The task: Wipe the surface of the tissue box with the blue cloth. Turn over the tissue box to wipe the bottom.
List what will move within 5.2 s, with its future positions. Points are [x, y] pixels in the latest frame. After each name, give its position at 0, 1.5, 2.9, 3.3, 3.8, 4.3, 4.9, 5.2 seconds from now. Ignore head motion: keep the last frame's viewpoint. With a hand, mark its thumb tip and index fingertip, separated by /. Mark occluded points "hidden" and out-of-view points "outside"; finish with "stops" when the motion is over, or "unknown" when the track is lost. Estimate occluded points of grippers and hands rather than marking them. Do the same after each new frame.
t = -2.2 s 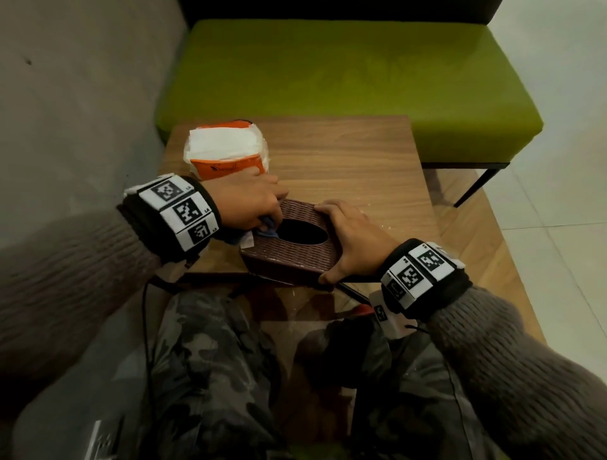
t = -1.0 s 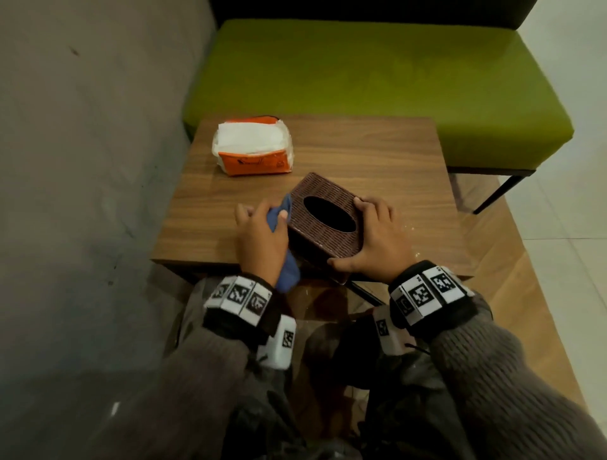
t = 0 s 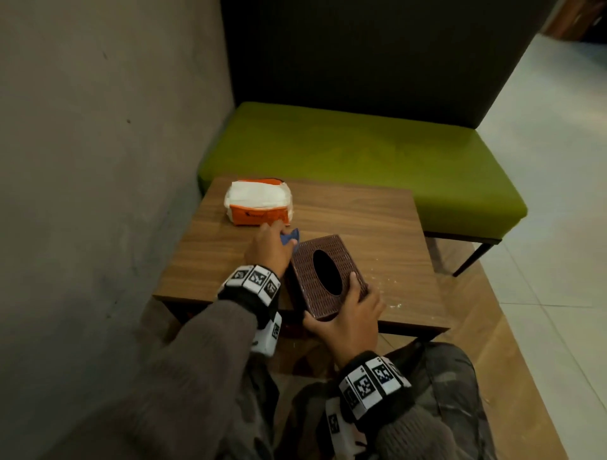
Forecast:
brown woven tissue box: [325, 277] [326, 288] [328, 269] [326, 271] [330, 289] [328, 274] [325, 289] [323, 288]
blue cloth: [289, 237] [260, 323] [353, 315] [349, 308] [314, 278] [374, 298] [362, 280] [345, 271]
left hand: [294, 239]/[286, 237] [310, 313]/[302, 217] [355, 326]/[368, 290] [352, 324]/[362, 284] [327, 287]/[327, 258] [382, 310]/[393, 273] [371, 292]/[380, 267] [356, 279]/[360, 254]
right hand: [303, 314]/[355, 276] [328, 338]/[365, 269] [330, 323]/[378, 272] [329, 332]/[377, 274] [321, 339]/[370, 279] [340, 320]/[385, 269] [326, 335]/[375, 276] [327, 332]/[374, 273]

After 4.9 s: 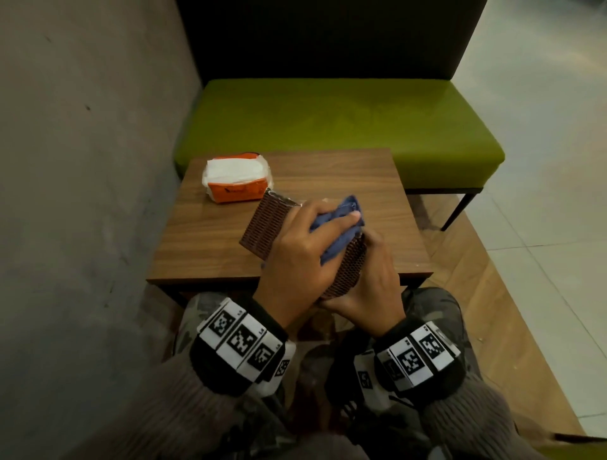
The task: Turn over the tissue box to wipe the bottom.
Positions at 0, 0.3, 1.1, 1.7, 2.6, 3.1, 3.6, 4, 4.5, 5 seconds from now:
brown woven tissue box: [303, 243] [302, 243] [312, 253] [313, 265] [308, 265] [306, 263] [309, 265] [300, 273] [320, 251] [318, 255]
blue cloth: [336, 229] [319, 222] [304, 244] [300, 240] [259, 236] [266, 227] [301, 236] [311, 236] [219, 282] [218, 279]
left hand: [345, 238]/[352, 214] [330, 229]/[332, 204] [311, 254]/[317, 231] [304, 248]/[315, 236] [266, 229]/[273, 218] [277, 228]/[280, 215] [311, 231]/[312, 213] [323, 248]/[329, 230] [244, 249]/[241, 224] [262, 292]/[278, 203]
right hand: [309, 285]/[350, 225] [310, 282]/[349, 222] [317, 297]/[356, 237] [317, 302]/[352, 241] [315, 303]/[348, 240] [309, 303]/[343, 240] [313, 301]/[349, 239] [308, 309]/[340, 248] [332, 300]/[371, 231] [343, 308]/[369, 226]

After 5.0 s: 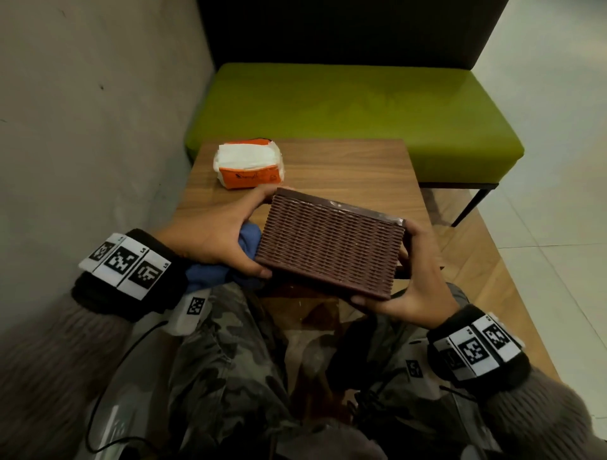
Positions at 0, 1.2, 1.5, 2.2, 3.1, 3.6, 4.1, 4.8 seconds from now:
brown woven tissue box: [330, 243] [332, 236] [332, 243] [320, 247] [317, 253] [308, 258] [311, 252] [332, 245]
blue cloth: [230, 262] [312, 219] [317, 239] [297, 239] [312, 211] [296, 212] [329, 245] [326, 272]
left hand: [273, 277]/[291, 188] [339, 227]/[308, 189] [338, 287]/[327, 199] [299, 214]/[304, 188] [323, 201]/[312, 189] [305, 205]/[293, 192] [337, 242]/[331, 220] [332, 279]/[336, 258]
right hand: [353, 297]/[383, 215] [310, 270]/[362, 211] [309, 282]/[361, 220] [304, 286]/[348, 222] [306, 281]/[346, 221] [303, 288]/[338, 229] [306, 287]/[343, 228] [326, 281]/[365, 226]

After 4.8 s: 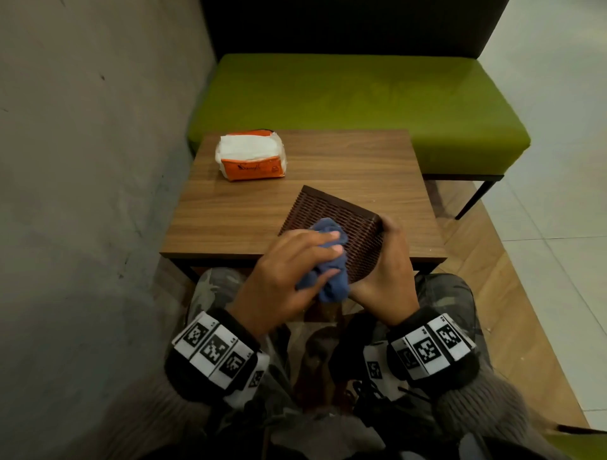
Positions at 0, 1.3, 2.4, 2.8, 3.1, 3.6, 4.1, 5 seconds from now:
brown woven tissue box: [334, 234] [324, 251] [344, 238] [339, 256] [310, 249] [337, 225] [326, 240] [327, 247]
blue cloth: [327, 260] [327, 237] [247, 283] [265, 312] [262, 303] [259, 218] [300, 225] [293, 230]
left hand: [334, 268]/[338, 247] [335, 231]/[335, 214] [277, 264]/[274, 255] [306, 302]/[314, 205] [303, 288]/[314, 204] [250, 185]/[207, 153] [311, 237]/[308, 213] [304, 213]/[298, 194]
right hand: [328, 270]/[368, 215] [317, 280]/[354, 224] [341, 280]/[386, 213] [350, 304]/[376, 214] [314, 299]/[358, 204] [331, 272]/[386, 206] [323, 281]/[366, 222] [326, 282]/[368, 220]

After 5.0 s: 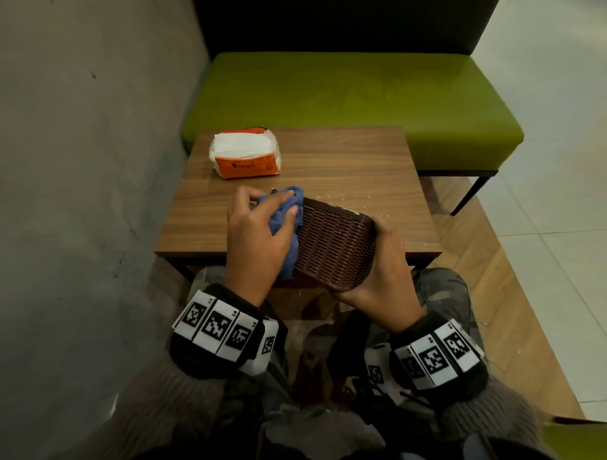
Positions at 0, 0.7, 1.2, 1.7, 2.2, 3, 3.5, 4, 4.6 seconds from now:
brown woven tissue box: [321, 242] [321, 244] [321, 241] [319, 234] [324, 232] [323, 239] [325, 236] [332, 233] [301, 228]
blue cloth: [286, 226] [308, 218] [306, 225] [263, 215] [279, 235] [303, 211] [296, 238] [245, 306] [252, 295]
left hand: [297, 208]/[290, 189] [323, 210]/[321, 191] [317, 218]/[321, 197] [267, 190]/[264, 177] [284, 216]/[284, 206] [311, 190]/[307, 173] [301, 241]/[300, 216] [276, 284]/[273, 205] [310, 261]/[304, 190]
right hand: [320, 277]/[361, 214] [317, 276]/[356, 212] [319, 271]/[356, 208] [323, 272]/[360, 208] [325, 267]/[365, 206] [321, 271]/[360, 210] [330, 276]/[366, 209] [350, 286]/[382, 209] [300, 287]/[344, 199]

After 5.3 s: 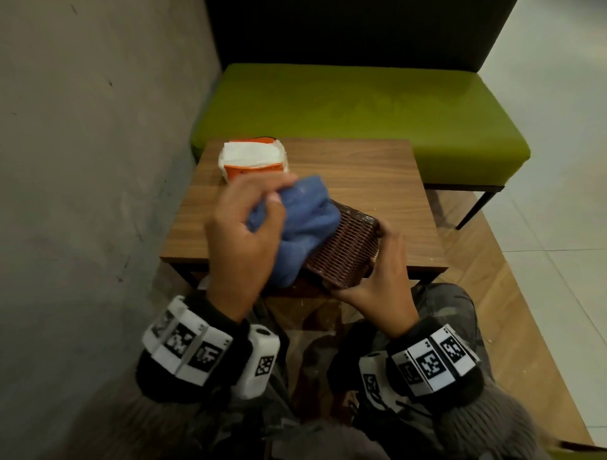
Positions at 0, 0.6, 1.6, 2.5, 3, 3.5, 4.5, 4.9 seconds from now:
brown woven tissue box: [332, 242] [328, 241] [325, 238] [324, 228] [330, 247] [324, 254] [340, 241] [332, 205]
blue cloth: [296, 226] [324, 242] [351, 243] [372, 244] [335, 225] [266, 250] [270, 298] [295, 296]
left hand: [278, 193]/[293, 180] [333, 248]/[338, 216] [349, 258]/[361, 223] [373, 255]/[383, 218] [342, 217]/[344, 187] [279, 214]/[288, 219] [296, 215]/[314, 238] [319, 238]/[319, 237]
right hand: [323, 280]/[367, 217] [321, 280]/[361, 218] [329, 272]/[366, 214] [334, 245]/[361, 213] [324, 282]/[358, 221] [341, 295]/[367, 216] [347, 289]/[371, 238] [378, 259]/[399, 224]

